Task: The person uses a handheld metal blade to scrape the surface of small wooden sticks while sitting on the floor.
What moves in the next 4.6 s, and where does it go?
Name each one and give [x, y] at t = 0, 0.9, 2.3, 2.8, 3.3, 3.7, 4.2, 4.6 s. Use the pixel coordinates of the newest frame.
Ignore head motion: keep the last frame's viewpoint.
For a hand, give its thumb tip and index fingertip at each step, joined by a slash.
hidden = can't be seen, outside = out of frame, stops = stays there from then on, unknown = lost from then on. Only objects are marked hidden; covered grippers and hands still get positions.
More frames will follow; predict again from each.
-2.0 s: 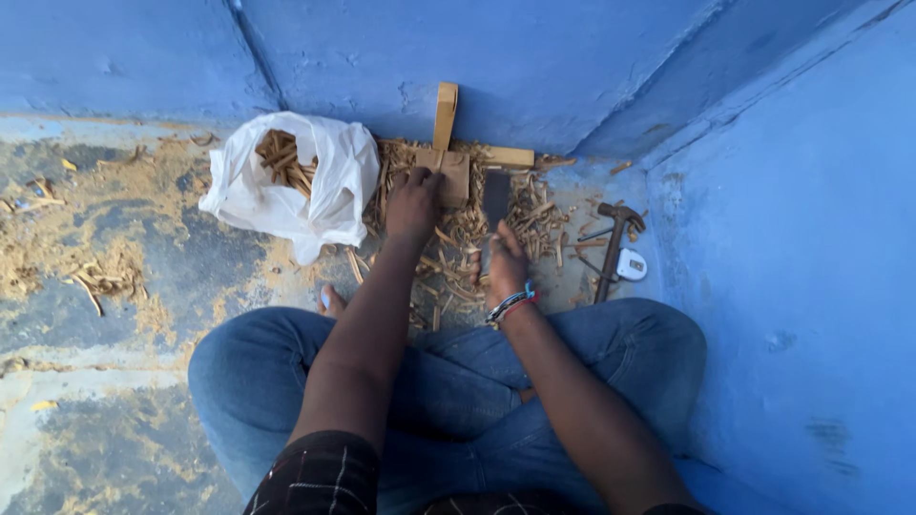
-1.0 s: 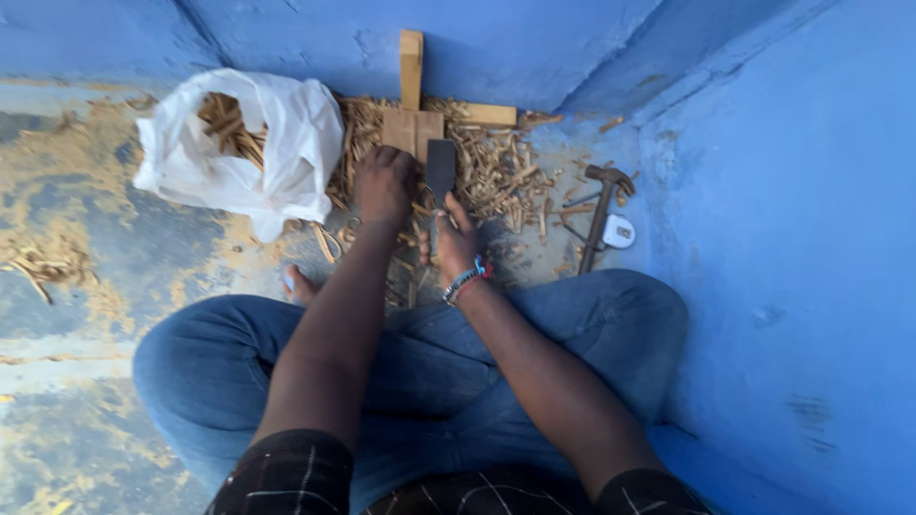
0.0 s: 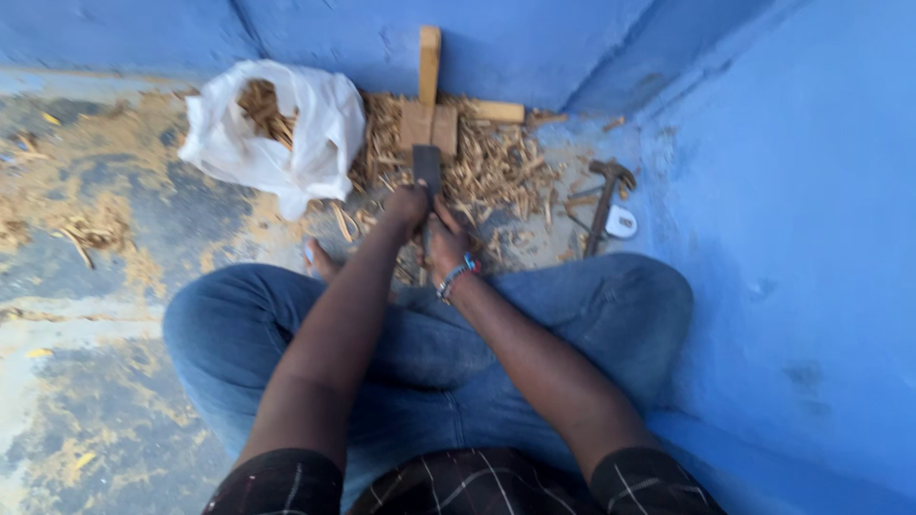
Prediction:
flat metal blade with handle: [426, 179] [429, 158] [442, 173] stops
small thin wooden stick: [429, 126] [429, 126] [429, 126] [426, 113] [415, 127] [393, 134] [424, 125] [426, 123]
left hand: [421, 179]/[424, 193] [428, 166]/[445, 191] [440, 178]/[438, 196] [403, 138]/[410, 131] [395, 147]/[402, 139] [415, 155]/[409, 153] [425, 154]/[418, 155] [422, 157]/[420, 136]
right hand: [430, 214]/[432, 193] [440, 180]/[435, 164] [449, 200]/[445, 181] [448, 196]/[454, 180] stops

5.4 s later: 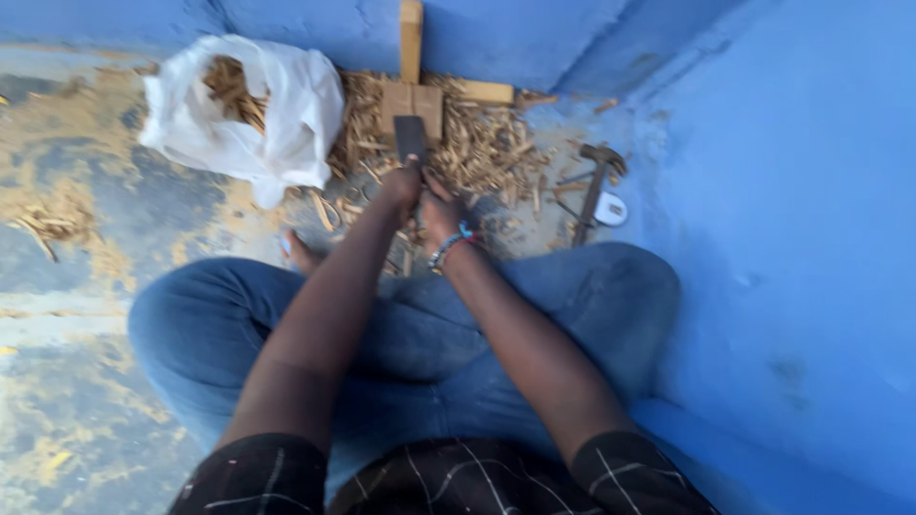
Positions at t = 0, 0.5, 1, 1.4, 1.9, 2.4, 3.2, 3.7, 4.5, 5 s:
flat metal blade with handle: [412, 150] [400, 130] [440, 137] [439, 135] [406, 134] [396, 123] [414, 134] [410, 135] [406, 129] [397, 140]
small thin wooden stick: [412, 103] [405, 103] [397, 104] [409, 118] [380, 100] hidden hidden [379, 145] hidden hidden
left hand: [413, 153]/[432, 179] [401, 127]/[413, 152] [393, 144]/[394, 119] [377, 136]/[383, 120] [359, 118]/[372, 102] [303, 137]/[315, 111] [371, 152]/[376, 144] [356, 139]/[363, 131] [194, 152]/[185, 142] [194, 111]/[177, 90]
right hand: [420, 189]/[418, 167] [414, 160]/[410, 142] [438, 169]/[445, 149] [430, 165]/[436, 149] [401, 176]/[410, 144] [390, 163]/[397, 140] [405, 166]/[407, 160] [386, 164]/[396, 158] [402, 183]/[405, 162] [398, 188]/[394, 174]

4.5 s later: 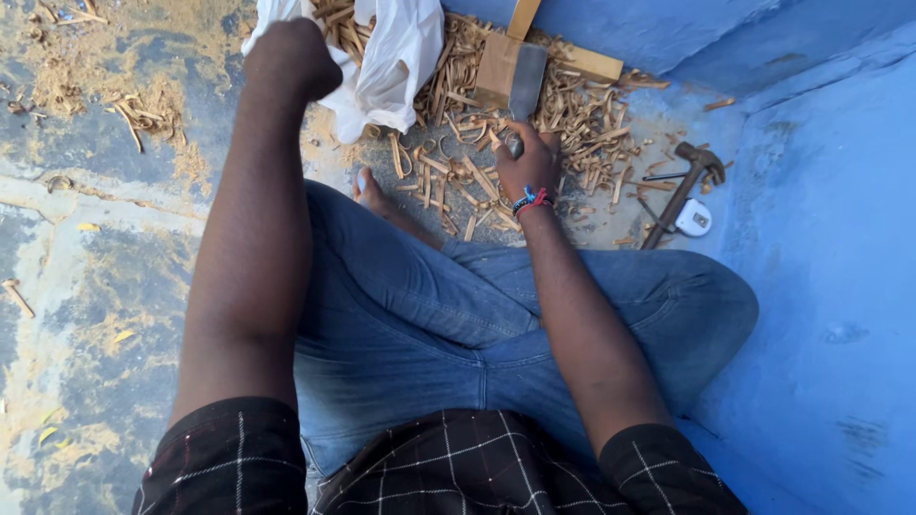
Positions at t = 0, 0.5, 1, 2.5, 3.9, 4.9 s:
flat metal blade with handle: [524, 97] [510, 107] [604, 117] [554, 128] [521, 145] [527, 145]
small thin wooden stick: hidden hidden hidden [525, 67] [501, 71] [509, 70]
left hand: [316, 70]/[311, 59] [329, 28]/[319, 3] [508, 187]/[510, 184] [507, 99]/[504, 93] [491, 86]/[495, 75] [497, 106]/[508, 97]
right hand: [502, 153]/[512, 132] [495, 157]/[495, 142] [588, 139]/[597, 131] [539, 164]/[538, 171] [513, 176]/[510, 184] [513, 179]/[513, 181]

